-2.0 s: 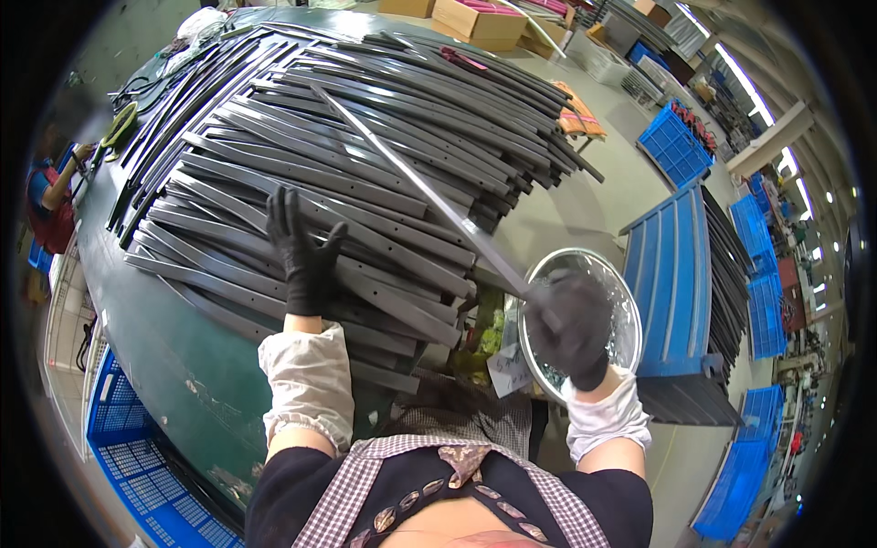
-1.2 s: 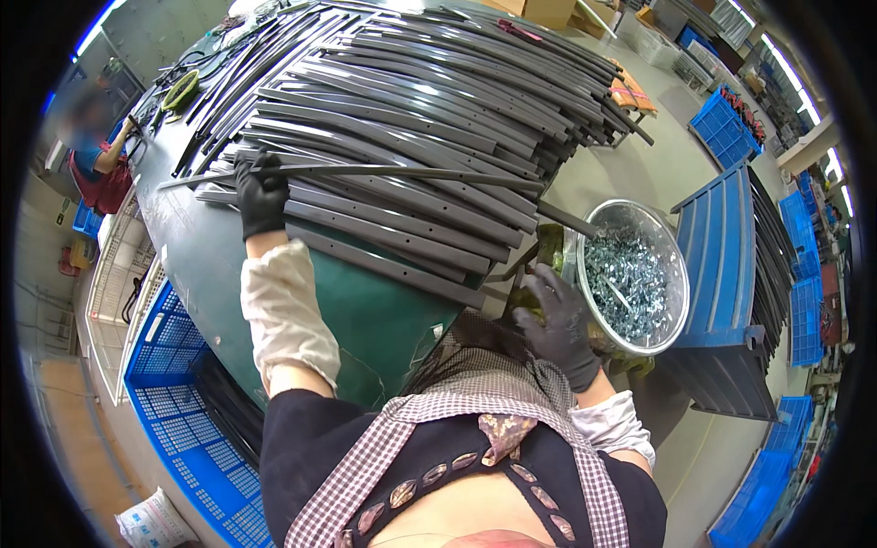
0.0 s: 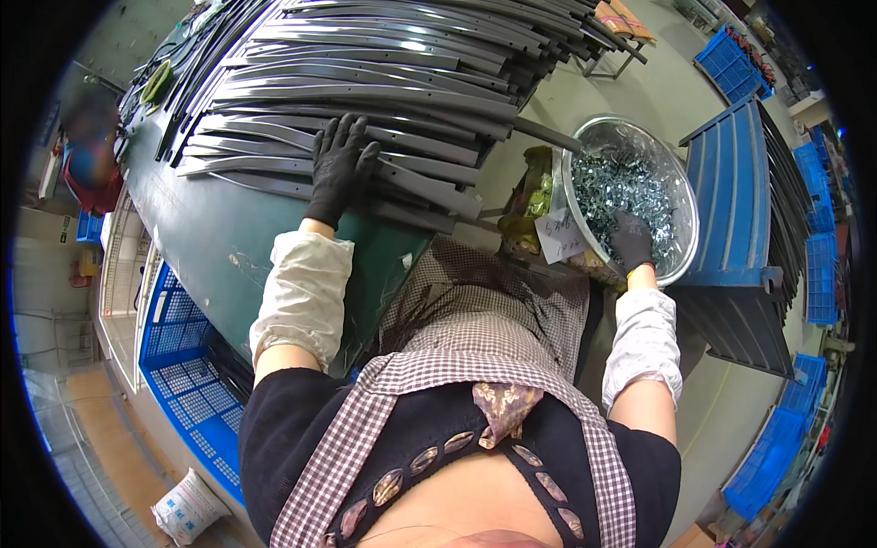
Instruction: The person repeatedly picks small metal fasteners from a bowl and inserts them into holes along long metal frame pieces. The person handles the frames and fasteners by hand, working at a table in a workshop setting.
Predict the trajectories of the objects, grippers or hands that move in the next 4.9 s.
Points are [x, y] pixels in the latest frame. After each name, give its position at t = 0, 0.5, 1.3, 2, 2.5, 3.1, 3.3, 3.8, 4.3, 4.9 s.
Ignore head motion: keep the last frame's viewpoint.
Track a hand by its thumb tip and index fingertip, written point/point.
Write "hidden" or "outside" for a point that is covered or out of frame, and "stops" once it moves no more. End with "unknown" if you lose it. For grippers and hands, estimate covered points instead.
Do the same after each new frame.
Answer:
curved dark metal tube: [322, 193] [327, 225] [363, 250] [363, 250] [347, 247] [346, 247] [346, 245] [340, 242] [312, 284] [305, 283]
curved dark metal tube: hidden [328, 194] [328, 194] [328, 194] [328, 194] [328, 194] [328, 194] [328, 194] [328, 194] [340, 228]
thin flat metal insertion tool: hidden hidden [544, 272] [477, 302] [478, 276] [520, 286] [515, 303] [513, 298] [617, 231] hidden
small metal spring clip: hidden hidden [501, 295] [436, 281] [438, 259] hidden hidden hidden hidden hidden
left hand: [373, 148]/[362, 118] [350, 212]/[333, 186] [462, 322]/[471, 291] [448, 331]/[468, 310] [421, 275]/[424, 247] [424, 281]/[431, 254] [424, 281]/[431, 252] [424, 281]/[432, 254] [398, 309]/[403, 283] [404, 255]/[406, 231]
right hand: [611, 229]/[616, 216] [623, 225]/[624, 224] [524, 304]/[518, 294] [480, 332]/[478, 304] [488, 286]/[489, 261] [526, 291]/[527, 287] [532, 312]/[534, 308] [527, 306]/[533, 302] [623, 255]/[616, 244] [624, 246]/[625, 230]

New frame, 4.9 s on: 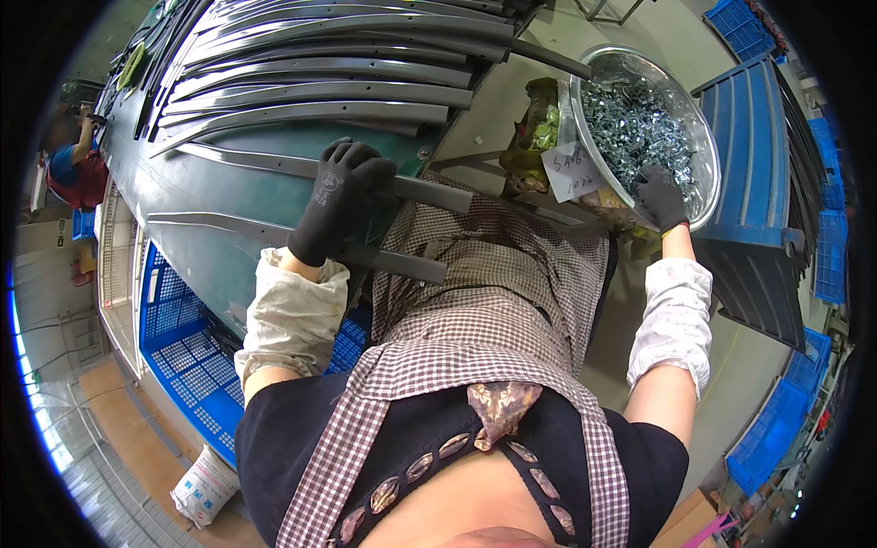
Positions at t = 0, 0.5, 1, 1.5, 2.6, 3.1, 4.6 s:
curved dark metal tube: [318, 170] [312, 182] [322, 179] [313, 184] [318, 180] [259, 207] [314, 215]
thin flat metal insertion tool: hidden hidden [674, 167] [468, 289] [484, 222] [472, 201] [550, 217]
small metal spring clip: hidden hidden hidden [479, 227] [432, 204] hidden hidden
left hand: [392, 194]/[391, 165] [394, 196]/[387, 176] [393, 193]/[387, 180] [482, 267]/[485, 244] [417, 209]/[422, 163] [424, 226]/[430, 203] [397, 236]/[408, 205]
right hand: [640, 187]/[641, 170] [642, 184]/[649, 180] [662, 175]/[662, 166] [488, 262]/[481, 220] [491, 235]/[497, 203] [490, 223]/[490, 208] [570, 221]/[580, 214]

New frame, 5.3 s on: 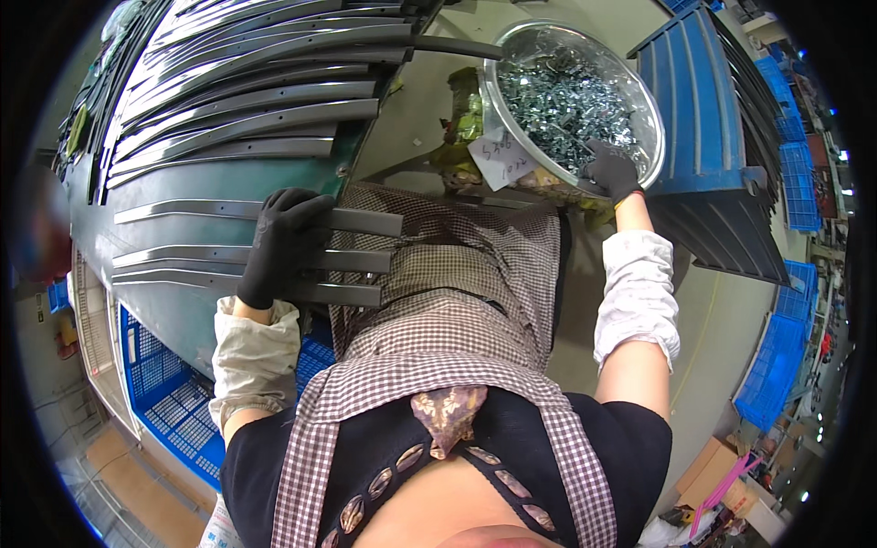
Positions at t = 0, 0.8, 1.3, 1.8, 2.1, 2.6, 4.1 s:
curved dark metal tube: [256, 211] [255, 210] [255, 210] [259, 211] [258, 209] [259, 211] [231, 245]
curved dark metal tube: [219, 151] [219, 151] [219, 151] [219, 151] [219, 151] [219, 151] [256, 209]
thin flat metal insertion tool: [488, 210] [492, 214] [427, 239] [420, 227] [401, 218] [442, 238] hidden
small metal spring clip: hidden [449, 251] [417, 262] [416, 240] [366, 223] hidden hidden
left hand: [325, 228]/[331, 202] [414, 291]/[418, 271] [392, 289]/[403, 270] [355, 235]/[358, 194] [350, 238]/[354, 205] [351, 234]/[353, 200] [292, 206]/[283, 191]
right hand: [586, 163]/[586, 144] [473, 246]/[463, 233] [419, 296]/[414, 264] [428, 253]/[429, 219] [407, 233]/[408, 216] [454, 247]/[464, 247] [599, 155]/[599, 148]

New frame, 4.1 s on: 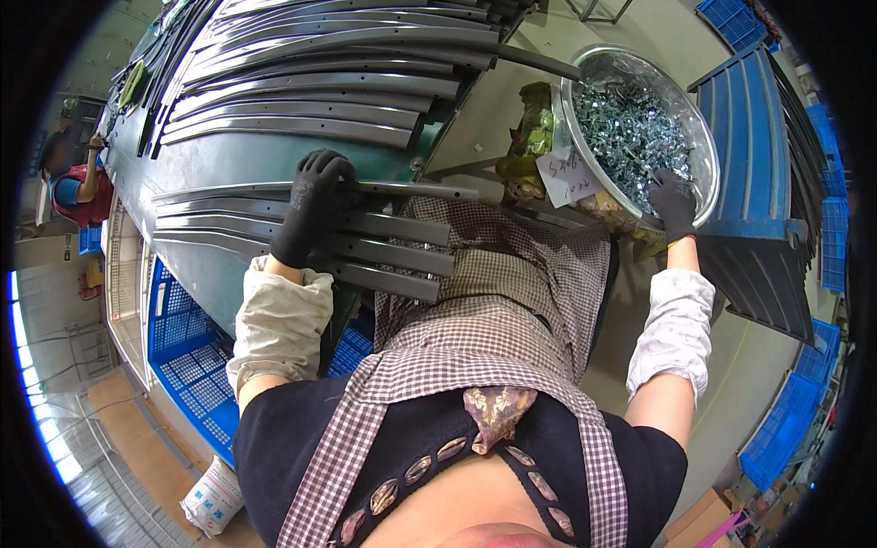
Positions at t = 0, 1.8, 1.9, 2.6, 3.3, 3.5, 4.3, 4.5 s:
curved dark metal tube: [315, 189] [329, 187] [329, 186] [329, 185] [307, 205] stops
curved dark metal tube: [284, 123] [284, 123] [284, 123] [284, 123] [284, 123] [290, 132] [318, 162] [318, 162]
thin flat metal insertion tool: hidden [486, 221] [480, 224] [502, 231] hidden hidden hidden hidden
small metal spring clip: hidden hidden hidden hidden hidden hidden [499, 232] [477, 244]
left hand: [355, 192]/[348, 175] [422, 214]/[430, 183] [422, 213]/[431, 184] [418, 210]/[428, 186] [351, 151]/[348, 124] [358, 156]/[359, 132] [475, 274]/[493, 247] [460, 280]/[477, 262]
right hand: [655, 185]/[655, 178] [489, 236]/[492, 209] [487, 234]/[490, 210] [511, 240]/[520, 240] [653, 194]/[656, 185] [651, 194]/[653, 184] [534, 241]/[534, 238] [496, 267]/[494, 242]

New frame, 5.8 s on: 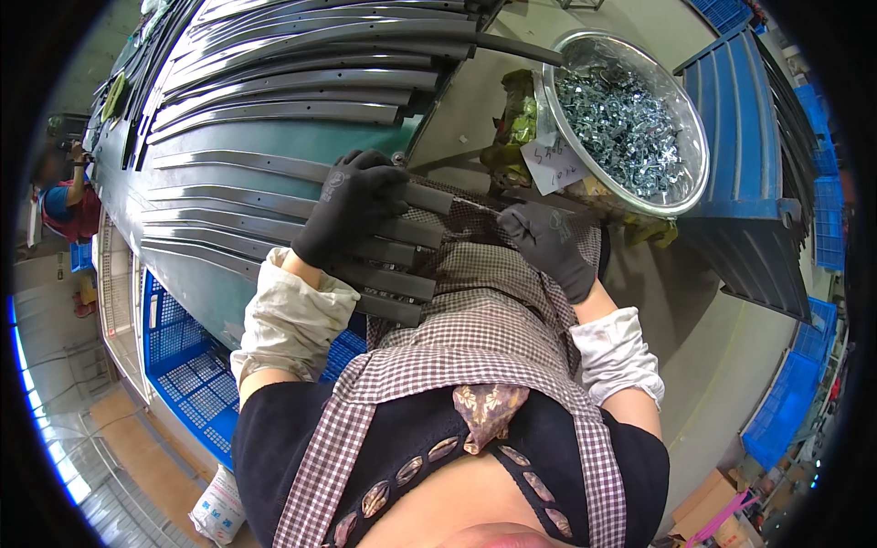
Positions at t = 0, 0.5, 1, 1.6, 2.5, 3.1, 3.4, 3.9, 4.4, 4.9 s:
curved dark metal tube: [302, 169] [293, 174] [234, 192] stops
thin flat metal insertion tool: [486, 210] [462, 218] hidden hidden hidden hidden hidden hidden hidden hidden
left hand: [396, 206]/[402, 177] [392, 203]/[397, 177] [295, 175]/[291, 185] [588, 120]/[561, 78] [610, 134]/[591, 108] [613, 149]/[618, 104] [588, 166]/[619, 159] [610, 180]/[624, 173] [541, 203]/[553, 183] [545, 196]/[554, 174]
right hand: [497, 218]/[505, 220] [469, 227]/[484, 224] [667, 172]/[662, 175] [645, 120]/[645, 126] [653, 123]/[645, 128] [678, 125]/[668, 119] [667, 137]/[656, 137] [661, 151]/[658, 149] [686, 137]/[682, 128] [676, 145]/[676, 118]

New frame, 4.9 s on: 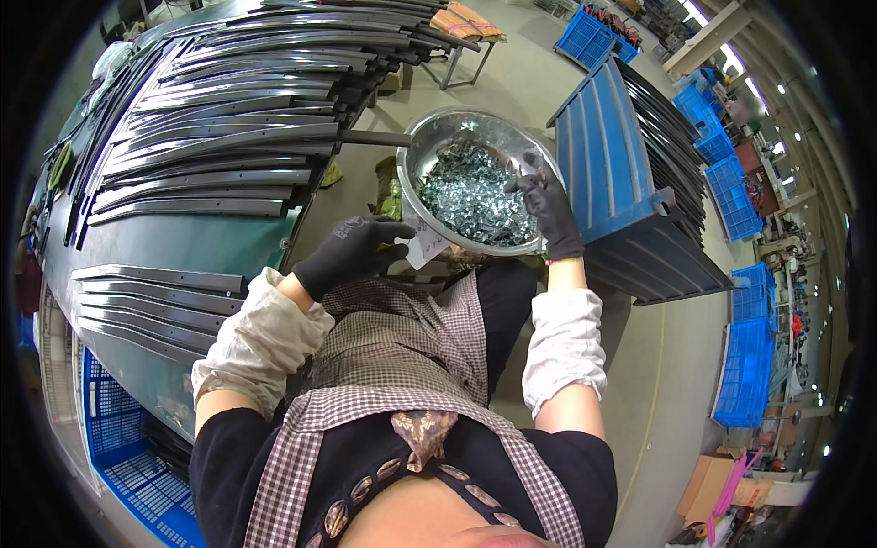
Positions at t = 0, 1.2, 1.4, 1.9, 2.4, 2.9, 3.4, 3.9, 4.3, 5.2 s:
curved dark metal tube: [182, 207] [182, 207] [182, 207] [185, 205] [225, 240] [231, 241] [232, 241] [220, 246] [176, 282] [179, 282]
curved dark metal tube: hidden hidden hidden hidden [200, 193] [200, 193] [200, 193] [200, 193] [200, 193] [214, 243]
thin flat metal insertion tool: hidden hidden hidden hidden [334, 234] [368, 267] [360, 278] [435, 243] hidden hidden
small metal spring clip: [525, 167] [389, 273] [367, 281] [362, 259] [365, 285] hidden hidden hidden hidden hidden
left hand: [402, 255]/[408, 236] [358, 268]/[366, 248] [350, 271]/[353, 261] [255, 225]/[259, 193] [304, 274]/[312, 244] [306, 274]/[317, 247] [307, 276]/[317, 248] [268, 254]/[263, 246] [210, 258]/[202, 266] [255, 256]/[257, 234]
right hand: [519, 184]/[517, 162] [359, 277]/[365, 238] [353, 293]/[359, 251] [364, 271]/[369, 245] [369, 286]/[363, 255] [375, 280]/[376, 264] [364, 287]/[368, 281] [443, 234]/[447, 225] [491, 203]/[497, 198] [519, 195]/[514, 197]

